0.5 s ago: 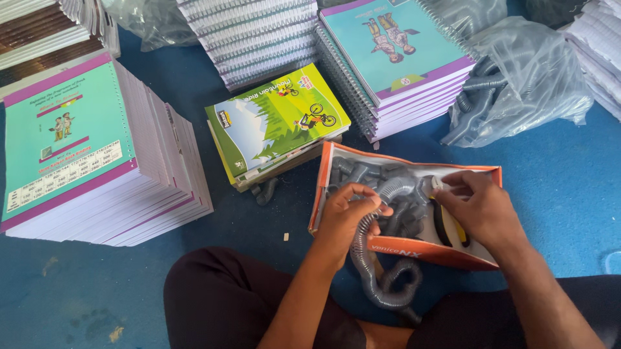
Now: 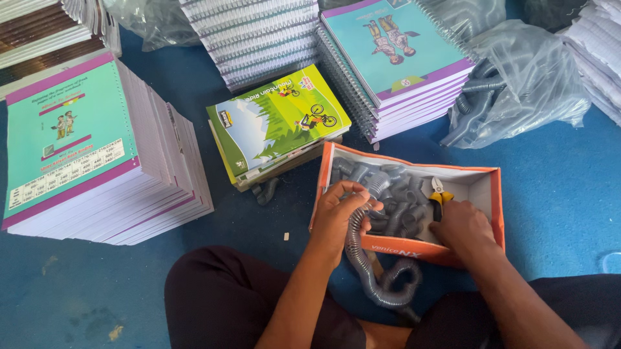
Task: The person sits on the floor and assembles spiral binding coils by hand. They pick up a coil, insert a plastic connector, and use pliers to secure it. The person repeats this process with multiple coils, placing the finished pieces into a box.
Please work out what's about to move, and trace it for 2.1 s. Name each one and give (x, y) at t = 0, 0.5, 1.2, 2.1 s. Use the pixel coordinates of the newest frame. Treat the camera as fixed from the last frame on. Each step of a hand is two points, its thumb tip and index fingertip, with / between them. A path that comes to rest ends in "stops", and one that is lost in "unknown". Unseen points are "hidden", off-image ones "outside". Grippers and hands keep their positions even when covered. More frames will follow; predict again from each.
yellow and black pliers: (442, 202) (432, 190) (405, 205) (417, 201)
right hand: (431, 226)/(449, 219) (428, 205)/(447, 210) (414, 224)/(412, 203) (416, 213)/(424, 201)

